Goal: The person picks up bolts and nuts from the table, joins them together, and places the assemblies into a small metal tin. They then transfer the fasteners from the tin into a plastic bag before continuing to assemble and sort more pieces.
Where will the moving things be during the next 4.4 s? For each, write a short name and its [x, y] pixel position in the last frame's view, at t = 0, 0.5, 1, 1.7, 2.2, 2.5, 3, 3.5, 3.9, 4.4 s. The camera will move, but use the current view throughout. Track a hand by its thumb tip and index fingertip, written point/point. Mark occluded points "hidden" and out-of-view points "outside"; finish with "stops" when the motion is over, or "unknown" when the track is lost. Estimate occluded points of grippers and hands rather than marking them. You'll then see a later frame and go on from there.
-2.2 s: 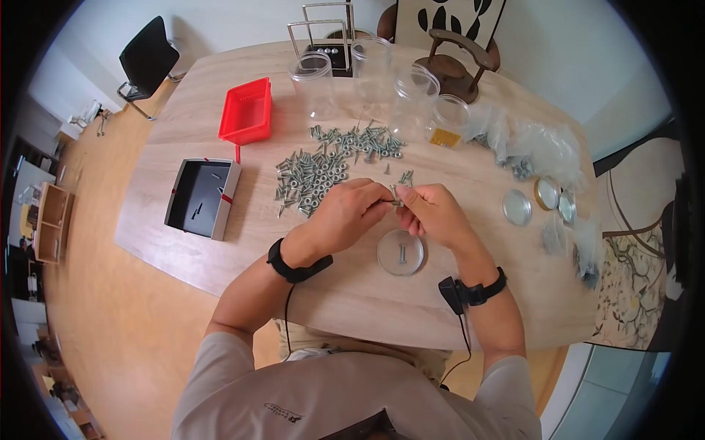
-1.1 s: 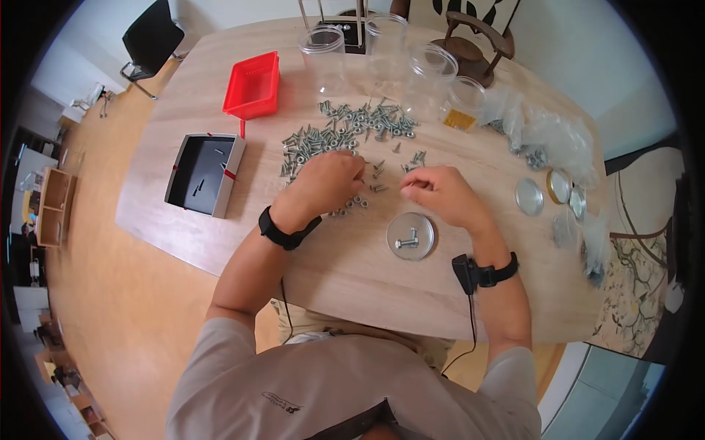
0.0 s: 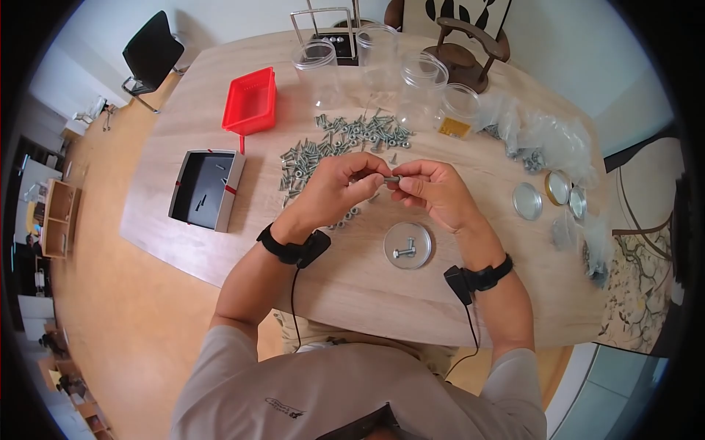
silver hex bolt: [389, 179] [395, 177] [399, 181] [403, 244] stops
small silver hex nut: hidden hidden hidden hidden hidden [401, 175] [416, 180] [412, 182] [404, 191] [404, 192]
left hand: [379, 181]/[384, 176] [382, 182]/[389, 171] [385, 184]/[392, 174] [340, 165]/[348, 153] [337, 171]/[346, 163] [343, 178]/[351, 167] [348, 183]/[344, 177] [349, 174]/[347, 169] [389, 187]/[390, 180] [393, 186]/[389, 184]
right hand: [402, 178]/[391, 171] [406, 172]/[397, 183] [411, 165]/[417, 193] [406, 174]/[400, 159] [385, 168]/[383, 162] [403, 176]/[399, 166] [418, 182]/[415, 173] [416, 186]/[411, 176] [406, 196]/[400, 183] [405, 198]/[398, 187]

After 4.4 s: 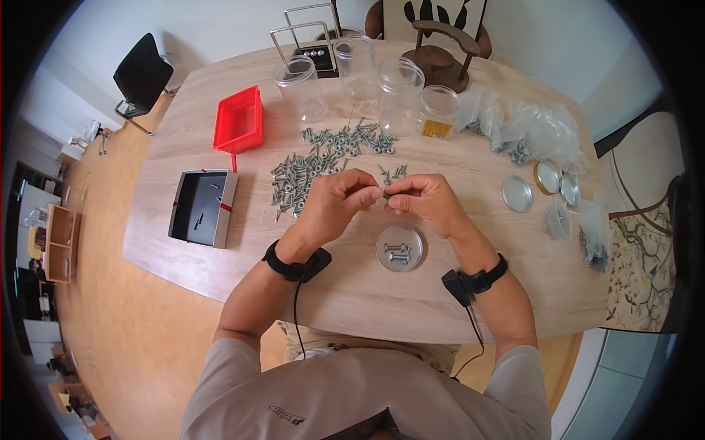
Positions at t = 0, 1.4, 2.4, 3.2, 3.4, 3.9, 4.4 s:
round silver tin lid: [399, 249] [399, 249] [405, 231] [395, 235] [393, 233] stops
small plastic bag of bolts with nuts: [557, 221] [557, 221] [557, 221] [557, 221] [557, 221] [564, 236] [474, 260]
silver hex bolt: [384, 195] [399, 253] hidden hidden hidden hidden hidden
left hand: [377, 192]/[374, 190] [339, 198]/[336, 193] [288, 163]/[285, 161] [392, 243]/[395, 229] [389, 243]/[390, 231] [389, 240]/[386, 227] [388, 231]/[385, 226]
right hand: [391, 202]/[383, 192] [398, 243]/[393, 235] [416, 215]/[417, 211] [407, 217]/[405, 218] [417, 220]/[416, 216] [562, 237]/[568, 229] [508, 253]/[508, 246]

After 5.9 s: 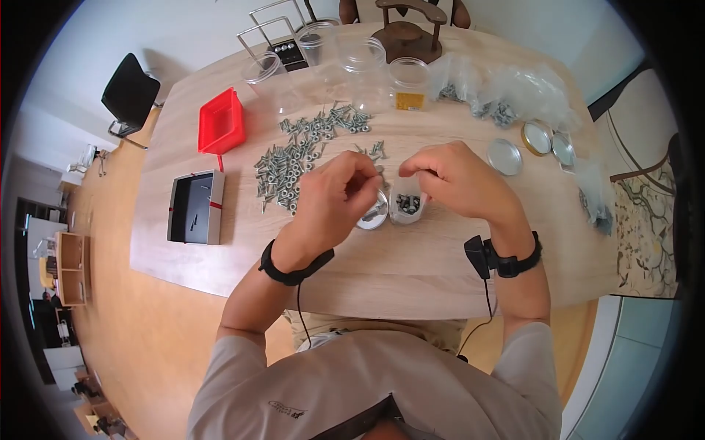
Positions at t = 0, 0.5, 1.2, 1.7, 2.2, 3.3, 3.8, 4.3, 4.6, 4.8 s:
small plastic bag of bolts with nuts: [408, 200] [412, 200] [411, 200] [414, 200] [417, 201] [413, 200] [401, 194] [398, 191] [419, 203] [471, 211]
left hand: [379, 181]/[369, 175] [359, 203]/[357, 195] [393, 168]/[391, 161] [368, 200]/[362, 193] [402, 189]/[404, 168] [390, 200]/[387, 192] [375, 185]/[372, 179] [377, 179]/[374, 176] [390, 185]/[389, 186] [402, 190]/[404, 180]
right hand: [426, 177]/[408, 174] [431, 173]/[415, 171] [429, 175]/[413, 176] [433, 175]/[414, 172] [433, 176]/[414, 175] [437, 176]/[424, 171] [424, 179]/[424, 175] [406, 179]/[407, 173] [408, 205]/[397, 192] [472, 185]/[459, 194]

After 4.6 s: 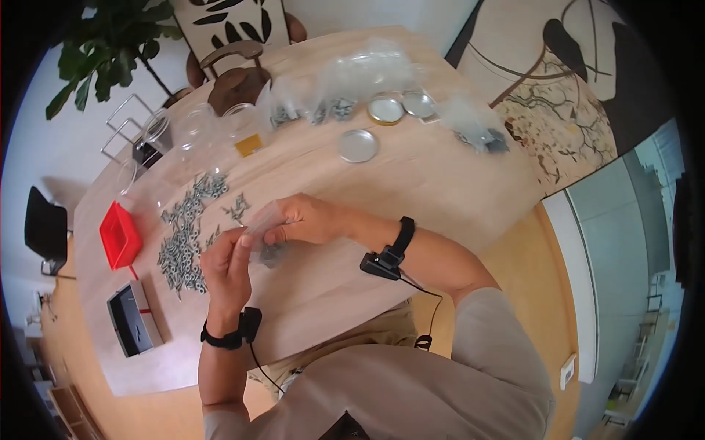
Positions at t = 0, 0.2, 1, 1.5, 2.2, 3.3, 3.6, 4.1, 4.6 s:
round silver tin lid: hidden hidden [218, 254] [248, 264] [244, 257] [248, 257] stops
small plastic bag of bolts with nuts: [268, 240] [325, 218] [459, 153] stops
pile of silver screws and nuts: [189, 229] [189, 229] [189, 229] [189, 229] [191, 237] [196, 234] [209, 238] [208, 237] [198, 239]
left hand: [245, 235]/[248, 235] [254, 235]/[253, 225] [246, 270]/[241, 265] [264, 282]/[262, 274] [208, 234]/[189, 203] [241, 209]/[221, 181] [199, 219]/[186, 200] [190, 240]/[182, 220] [215, 257]/[206, 232]
right hand: [268, 244]/[259, 235] [321, 194]/[318, 206] [450, 133]/[453, 128] [288, 264]/[267, 250] [277, 263]/[276, 251] stops

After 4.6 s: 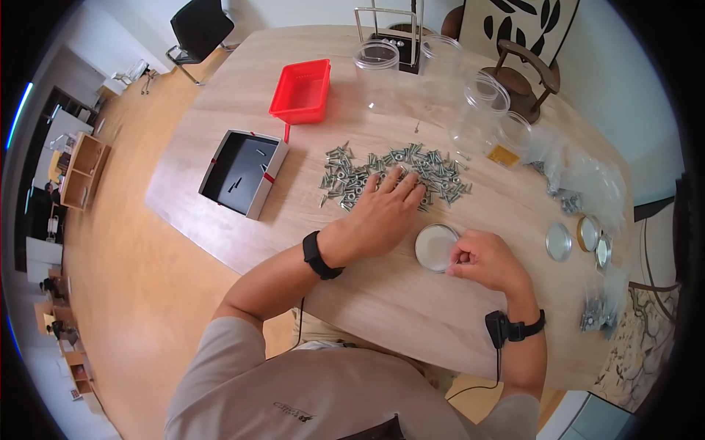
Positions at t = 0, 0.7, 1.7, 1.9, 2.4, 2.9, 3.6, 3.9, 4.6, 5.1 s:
nearly empty clear zip bag: hidden hidden hidden hidden hidden hidden [617, 287] [639, 263] [449, 278] [445, 287]
left hand: [403, 212]/[416, 185] [397, 242]/[407, 195] [427, 276]/[443, 262] [428, 297]/[421, 289] [431, 302]/[426, 293] [429, 294]/[426, 287] [428, 288]/[429, 281] [432, 286]/[434, 281] [450, 264]/[454, 257] [266, 196]/[257, 188]
right hand: [451, 274]/[458, 262] [451, 273]/[457, 261] [457, 265]/[460, 246] [524, 252]/[528, 245] [584, 300]/[602, 294] [607, 302]/[611, 297] [629, 273]/[627, 275] [645, 271]/[641, 262] [470, 272]/[472, 261] [469, 285]/[466, 276]

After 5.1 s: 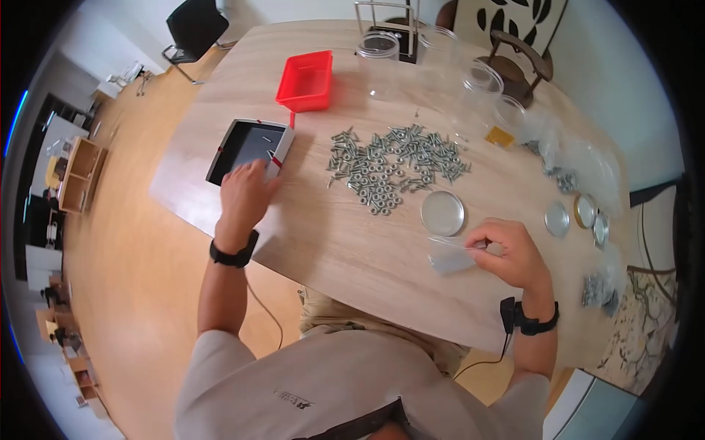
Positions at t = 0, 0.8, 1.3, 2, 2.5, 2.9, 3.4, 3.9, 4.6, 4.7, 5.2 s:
shallow black box with red ribbon: [251, 154] [276, 222] [372, 257] [378, 262] stops
nearly empty clear zip bag: [452, 255] [472, 257] [477, 254] [468, 261] [470, 258] [465, 254] stops
left hand: [275, 178]/[266, 172] [272, 277]/[269, 272] [402, 326]/[402, 307] [378, 253]/[379, 243] [390, 234]/[391, 230] [448, 232]/[453, 222] [412, 228]/[420, 217] [403, 282]/[401, 263] [407, 269]/[411, 256] [402, 269]/[406, 257] [410, 269]/[404, 259]
right hand: [475, 252]/[472, 243] [504, 244]/[498, 239] [511, 242]/[507, 238] [488, 256]/[492, 254] [484, 258]/[474, 241] [481, 258]/[474, 238] stops

